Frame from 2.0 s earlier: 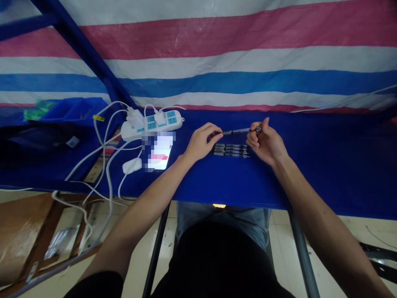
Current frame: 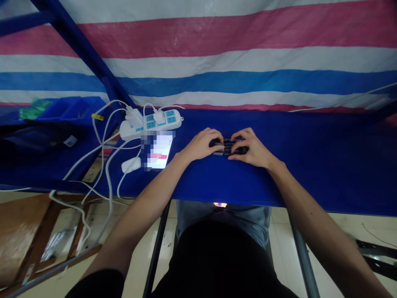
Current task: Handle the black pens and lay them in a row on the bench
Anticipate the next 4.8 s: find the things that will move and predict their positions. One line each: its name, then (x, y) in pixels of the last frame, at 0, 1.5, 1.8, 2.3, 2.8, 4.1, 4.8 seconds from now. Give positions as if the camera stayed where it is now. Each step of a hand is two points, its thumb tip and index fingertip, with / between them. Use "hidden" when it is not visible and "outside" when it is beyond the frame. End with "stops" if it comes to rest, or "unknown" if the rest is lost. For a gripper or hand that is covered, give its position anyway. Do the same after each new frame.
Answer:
left hand: (224, 147)/(223, 144) (222, 135)/(223, 133) (221, 133)/(219, 140) (220, 132)/(217, 140) (218, 129)/(215, 140) (221, 131)/(218, 140) (222, 133)/(222, 134)
right hand: (228, 160)/(232, 155) (237, 137)/(229, 133) (236, 137)/(231, 136) (235, 139)/(231, 137) (237, 138)/(232, 135) (237, 137)/(235, 138) (237, 137)/(235, 137)

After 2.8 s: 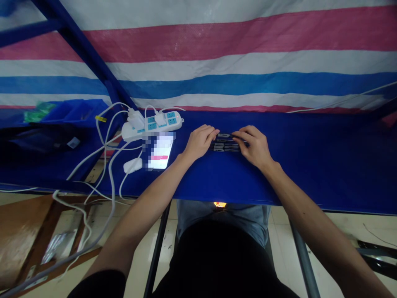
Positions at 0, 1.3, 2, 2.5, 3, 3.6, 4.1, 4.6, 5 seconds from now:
black pen: (230, 136) (231, 136) (231, 135) (231, 137) (231, 137) (236, 129) stops
left hand: (218, 130)/(214, 140) (220, 132)/(218, 141) (221, 134)/(222, 135) (221, 134)/(221, 138) (221, 134)/(222, 140) (216, 128)/(218, 129) (219, 131)/(220, 132) stops
right hand: (236, 138)/(231, 136) (237, 138)/(234, 138) (236, 137)/(234, 137) (234, 138)/(233, 140) (235, 138)/(234, 139) (262, 117)/(241, 128) (268, 113)/(248, 129) (274, 112)/(247, 127) (272, 112)/(245, 129)

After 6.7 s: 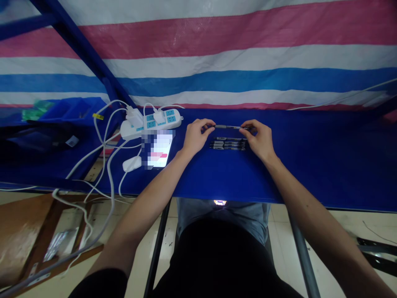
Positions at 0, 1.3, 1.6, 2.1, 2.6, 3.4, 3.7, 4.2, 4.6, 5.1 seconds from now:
black pen: (231, 127) hidden hidden hidden hidden hidden (233, 135) (231, 137) (228, 136) (227, 132)
left hand: (214, 129)/(216, 125) (232, 155)/(233, 133) (234, 154)/(231, 130) (234, 149)/(232, 128) (233, 146)/(235, 135) (226, 133)/(229, 132) (226, 136)/(225, 136) (222, 133)/(217, 143) (220, 130)/(213, 142) (218, 126)/(211, 139)
right hand: (240, 129)/(241, 128) (229, 151)/(228, 139) (228, 148)/(226, 132) (236, 133)/(234, 123) (231, 139)/(232, 134) (232, 143)/(232, 142) (237, 136)/(231, 136) (236, 137)/(229, 139) (234, 134)/(229, 136) (232, 133)/(226, 134)

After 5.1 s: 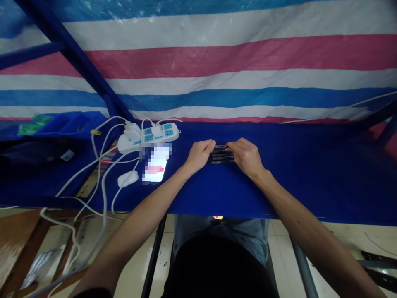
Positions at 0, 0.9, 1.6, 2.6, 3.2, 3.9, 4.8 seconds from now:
left hand: (215, 141)/(209, 153) (222, 142)/(221, 141) (217, 144)/(215, 147) (213, 138)/(208, 150) (216, 141)/(210, 152) (217, 142)/(216, 147) (219, 146)/(218, 147)

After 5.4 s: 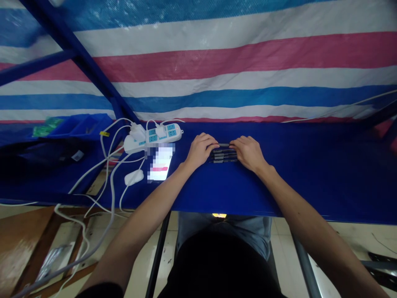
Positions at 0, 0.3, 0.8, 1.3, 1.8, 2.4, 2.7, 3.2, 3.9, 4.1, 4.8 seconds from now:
black pen: (227, 145) (228, 141) (233, 137) (235, 137) (229, 148) hidden hidden hidden (231, 144) (232, 140) (231, 143)
left hand: (220, 144)/(219, 146) (219, 142)/(218, 143) (216, 138)/(216, 139) (218, 140)/(217, 140) (217, 145)/(215, 146) (229, 163)/(232, 149) (229, 165)/(232, 149) (228, 156)/(231, 144) (221, 142)/(219, 148) (221, 143)/(222, 139) (220, 143)/(220, 145)
right hand: (231, 145)/(230, 147) (231, 144)/(232, 142) (259, 123)/(239, 137) (254, 127)/(240, 137) (236, 145)/(236, 146) (230, 163)/(233, 151) (229, 165)/(233, 162) (231, 159)/(234, 157) (237, 145)/(231, 145) (240, 144)/(229, 140) (236, 145)/(230, 144)

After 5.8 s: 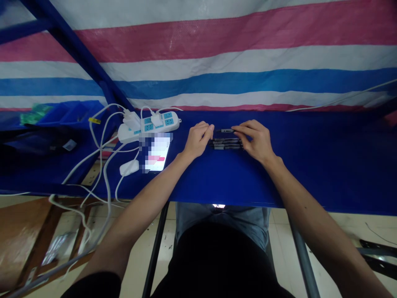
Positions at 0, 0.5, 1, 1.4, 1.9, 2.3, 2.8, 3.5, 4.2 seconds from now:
left hand: (214, 127)/(212, 140) (217, 128)/(214, 138) (221, 132)/(217, 135) (211, 124)/(213, 128) (219, 131)/(216, 140) (219, 131)/(220, 133) (219, 131)/(220, 133) (219, 131)/(219, 138) (222, 134)/(221, 134)
right hand: (237, 132)/(230, 129) (235, 134)/(229, 131) (235, 134)/(230, 132) (242, 129)/(238, 128) (231, 136)/(228, 135) (234, 134)/(231, 134) (234, 135)/(232, 135) (234, 136)/(232, 136) (236, 135)/(235, 136)

